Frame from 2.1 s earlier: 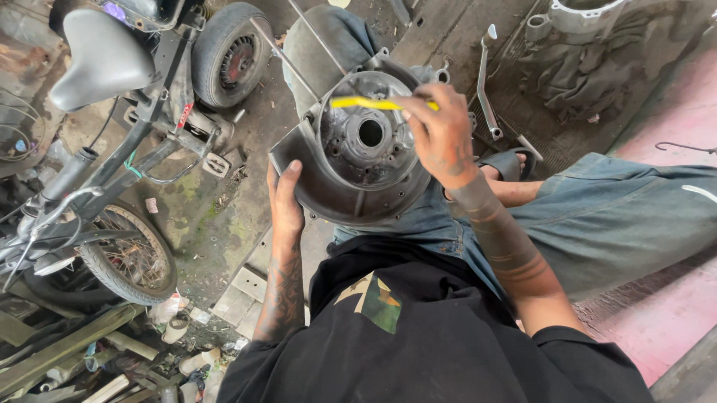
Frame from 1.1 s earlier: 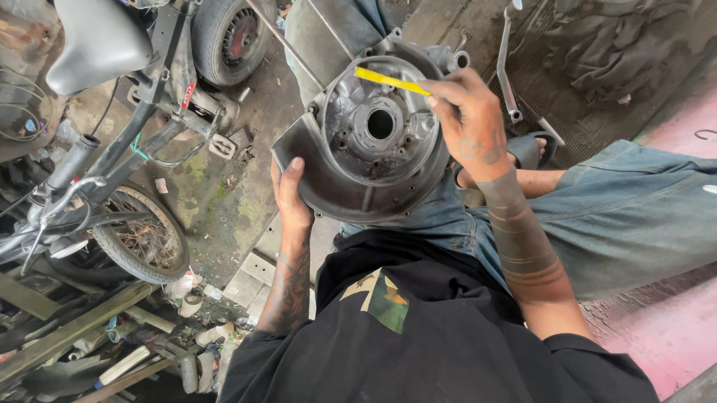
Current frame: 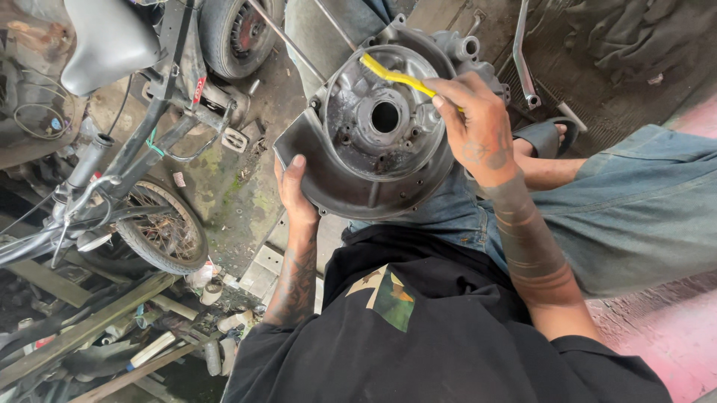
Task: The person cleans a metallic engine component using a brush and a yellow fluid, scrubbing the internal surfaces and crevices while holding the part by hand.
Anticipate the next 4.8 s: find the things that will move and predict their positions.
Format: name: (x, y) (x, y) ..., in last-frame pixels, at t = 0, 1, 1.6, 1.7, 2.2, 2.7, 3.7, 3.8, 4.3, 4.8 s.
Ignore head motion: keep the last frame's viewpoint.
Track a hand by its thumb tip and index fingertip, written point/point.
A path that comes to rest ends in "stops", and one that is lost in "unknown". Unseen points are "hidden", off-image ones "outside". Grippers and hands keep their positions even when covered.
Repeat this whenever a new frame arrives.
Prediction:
yellow-handled brush: (409, 82) (411, 83) (412, 109) (402, 90) (388, 105) (390, 122) (429, 178) (453, 157) (395, 168) (433, 166)
left hand: (301, 158)/(295, 128) (305, 146)/(285, 123) (307, 146)/(286, 120) (308, 145)/(286, 119) (309, 139)/(284, 118) (307, 134)/(281, 113) (300, 133)/(277, 114) (299, 131)/(276, 110) (307, 135)/(283, 110) (300, 141)/(279, 112)
right hand: (442, 93)/(428, 78) (439, 95)/(424, 81) (434, 118)/(425, 107) (429, 110)/(415, 98) (418, 117)/(405, 105) (421, 130)/(406, 124) (456, 186)/(433, 174) (489, 165)/(467, 154) (429, 179)/(405, 165) (460, 172)/(443, 168)

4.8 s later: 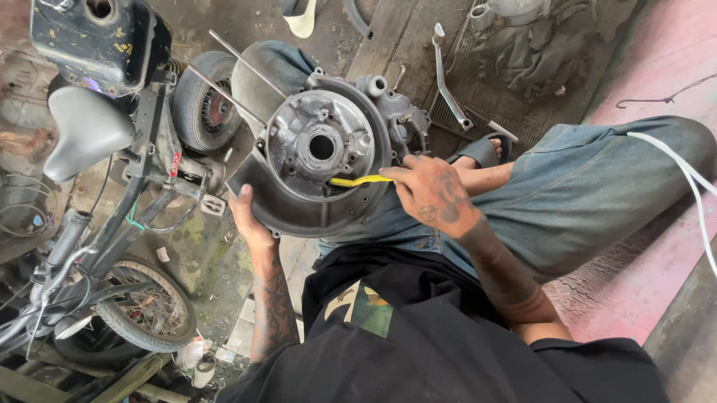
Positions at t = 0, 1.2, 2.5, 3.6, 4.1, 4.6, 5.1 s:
yellow-handled brush: (372, 179) (383, 159) (366, 165) (376, 165) (374, 173) (353, 187) (380, 168)
left hand: (249, 171)/(233, 154) (252, 178)/(234, 154) (249, 175)/(237, 151) (250, 170)/(267, 149) (257, 177)/(276, 158) (248, 171)/(249, 154) (254, 178)/(237, 161)
right hand: (395, 180)/(382, 180) (393, 159)/(392, 156) (374, 163)/(372, 161) (376, 162)/(394, 159) (378, 168)/(388, 168) (377, 189)/(367, 183) (398, 170)/(393, 173)

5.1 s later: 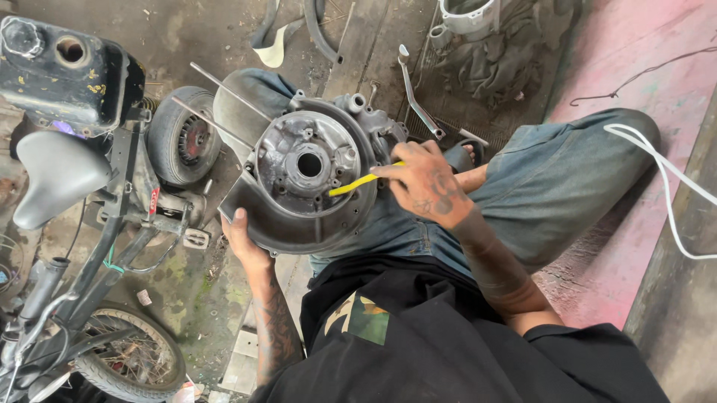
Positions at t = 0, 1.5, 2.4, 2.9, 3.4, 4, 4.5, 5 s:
yellow-handled brush: (366, 179) hidden hidden (504, 83) (379, 171) (386, 161) (382, 160) (376, 192)
right hand: (384, 180)/(379, 182) outside unknown

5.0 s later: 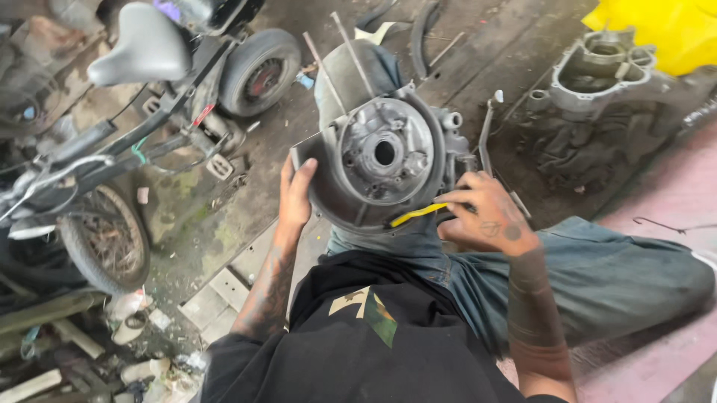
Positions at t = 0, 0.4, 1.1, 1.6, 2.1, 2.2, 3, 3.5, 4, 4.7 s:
yellow-handled brush: (429, 209) (432, 209) (467, 191) (452, 169) (439, 172) (441, 166) (474, 178) (435, 162) (435, 172) (514, 155)
left hand: (321, 150)/(302, 137) (316, 164)/(320, 153) (324, 156)/(310, 143) (321, 158)/(309, 143) (320, 160)/(312, 143) (321, 159)/(312, 143) (319, 158)/(303, 142) (325, 150)/(311, 131) (322, 153)/(308, 137) (322, 157)/(306, 141)
right hand: (456, 205)/(446, 203) (458, 205)/(449, 203) (489, 196)/(481, 191) (473, 193)/(462, 175) (457, 200)/(445, 174) (453, 198)/(443, 171) (493, 208)/(483, 177) (451, 189)/(445, 164) (452, 190)/(442, 172) (531, 197)/(530, 172)

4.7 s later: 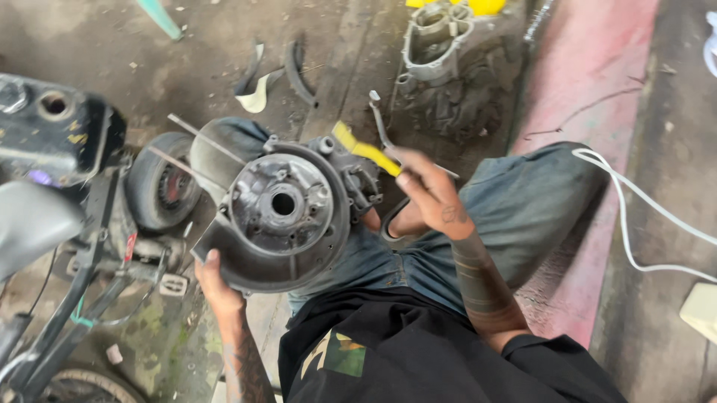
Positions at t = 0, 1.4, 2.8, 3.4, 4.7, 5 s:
yellow-handled brush: (371, 153) (673, 49) (298, 176) (276, 200) (271, 199) (274, 173)
left hand: (217, 242)/(202, 233) (216, 254)/(215, 226) (213, 244)/(202, 229) (215, 250)/(207, 233) (212, 256)/(208, 227) (212, 255)/(211, 228)
right hand: (404, 179)/(392, 160) (640, 60)/outside (317, 181)/(310, 188) (298, 187)/(292, 192) (282, 181)/(285, 186) (286, 169)/(273, 172)

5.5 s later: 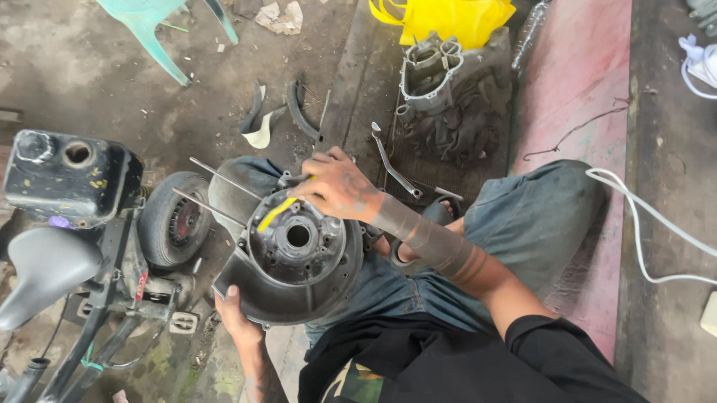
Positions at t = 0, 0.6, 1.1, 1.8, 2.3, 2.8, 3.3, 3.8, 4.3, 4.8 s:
yellow-handled brush: (286, 205) (289, 236) (293, 253) (333, 276) (309, 265) (295, 244) (298, 240) (326, 205) (355, 245) (353, 246)
left hand: (231, 286)/(228, 263) (231, 277)/(224, 262) (229, 273)/(213, 267) (240, 281)/(234, 264) (239, 278)/(228, 263) (236, 273)/(220, 266) stops
right hand: (293, 205)/(285, 206) (307, 235)/(299, 234) (316, 274)/(314, 268) (341, 274)/(343, 270) (319, 260)/(309, 259) (313, 246)/(306, 249) (318, 239)/(307, 237) (347, 217)/(335, 212) (366, 253)/(359, 247) (367, 248)/(376, 250)

